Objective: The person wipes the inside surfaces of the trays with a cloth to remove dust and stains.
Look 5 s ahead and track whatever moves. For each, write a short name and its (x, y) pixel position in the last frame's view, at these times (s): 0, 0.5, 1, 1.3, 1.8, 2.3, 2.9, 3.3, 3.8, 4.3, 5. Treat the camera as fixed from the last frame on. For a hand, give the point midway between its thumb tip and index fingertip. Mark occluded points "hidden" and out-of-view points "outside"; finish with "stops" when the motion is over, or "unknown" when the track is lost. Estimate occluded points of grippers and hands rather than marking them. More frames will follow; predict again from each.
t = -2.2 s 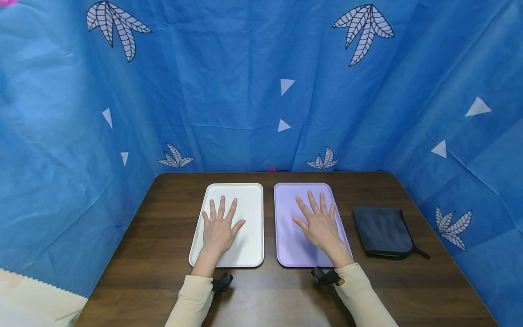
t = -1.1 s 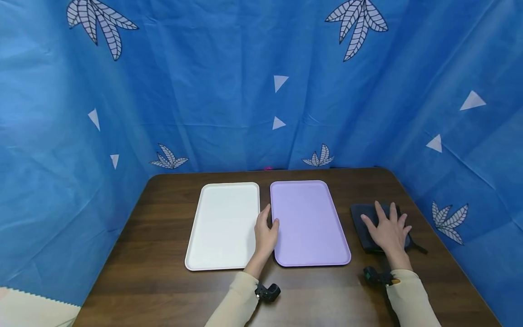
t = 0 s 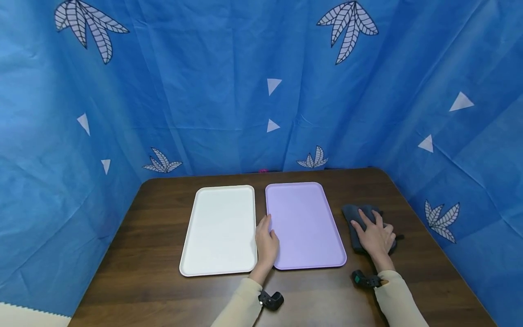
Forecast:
purple plastic tray: (302, 223) (304, 225) (305, 225) (306, 227) (305, 224) (307, 215) (304, 212) (306, 213) stops
dark gray cloth: (366, 227) (362, 227) (364, 227) (362, 226) (350, 213) (335, 190) (326, 179) (323, 178) (312, 177) (298, 179) (286, 185)
left hand: (269, 225) (269, 226) (267, 225) (269, 225) (270, 223) (269, 214) (266, 211) (268, 211) stops
right hand: (359, 216) (360, 219) (366, 216) (363, 214) (352, 201) (339, 178) (327, 166) (325, 164) (313, 165) (296, 167) (283, 173)

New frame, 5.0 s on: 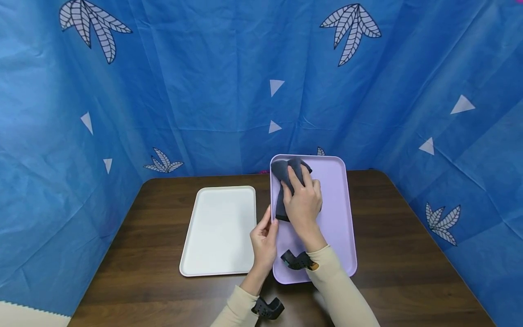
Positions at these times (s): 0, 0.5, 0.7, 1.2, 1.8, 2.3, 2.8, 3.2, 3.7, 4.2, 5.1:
dark gray cloth: (289, 185) (292, 186) (296, 186) (314, 187) (324, 187) (316, 190) (302, 193) (290, 197) (292, 198) (305, 197) (325, 198)
right hand: (285, 174) (289, 174) (293, 174) (312, 174) (325, 174) (316, 176) (299, 181) (286, 187) (286, 188) (302, 186) (324, 185)

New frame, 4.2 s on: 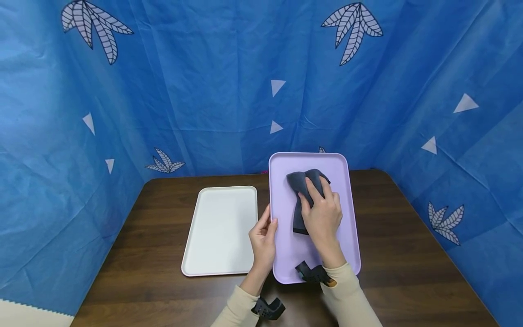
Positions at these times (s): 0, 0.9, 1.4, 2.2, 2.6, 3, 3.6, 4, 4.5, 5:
dark gray cloth: (306, 197) (327, 198) (326, 198) (311, 202) (302, 204) (290, 207) (290, 208) (297, 207) (317, 207) (328, 208)
right hand: (303, 186) (326, 185) (326, 186) (310, 189) (299, 193) (286, 196) (285, 195) (294, 194) (315, 193) (329, 194)

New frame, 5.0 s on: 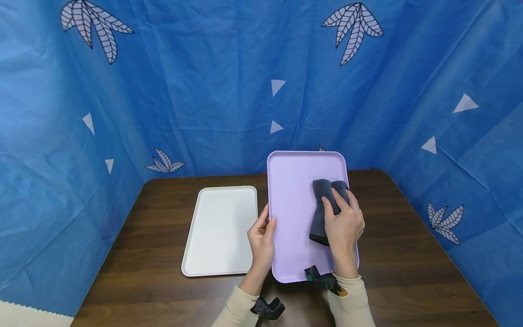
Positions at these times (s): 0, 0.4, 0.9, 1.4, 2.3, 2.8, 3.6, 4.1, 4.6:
dark gray cloth: (328, 208) (327, 209) (315, 211) (303, 214) (292, 218) (306, 217) (331, 216) (329, 218) (314, 220)
right hand: (329, 194) (328, 195) (314, 197) (299, 201) (287, 206) (302, 204) (331, 201) (329, 203) (312, 204)

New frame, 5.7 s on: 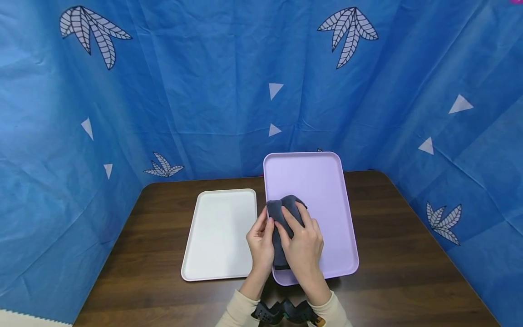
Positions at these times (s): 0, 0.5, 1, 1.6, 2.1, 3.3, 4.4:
dark gray cloth: (287, 228) (287, 228) (294, 227) (317, 222) (327, 221) (300, 229) (290, 236)
right hand: (279, 218) (280, 218) (288, 216) (314, 208) (327, 207) (295, 216) (284, 225)

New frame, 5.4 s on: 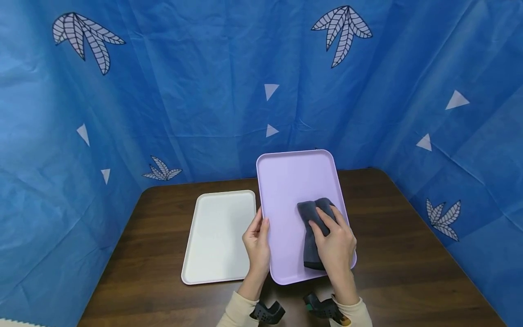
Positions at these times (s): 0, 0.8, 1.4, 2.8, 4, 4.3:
dark gray cloth: (317, 230) (325, 230) (317, 234) (286, 245) (314, 240) (326, 240)
right hand: (314, 217) (324, 217) (315, 220) (277, 238) (309, 230) (322, 228)

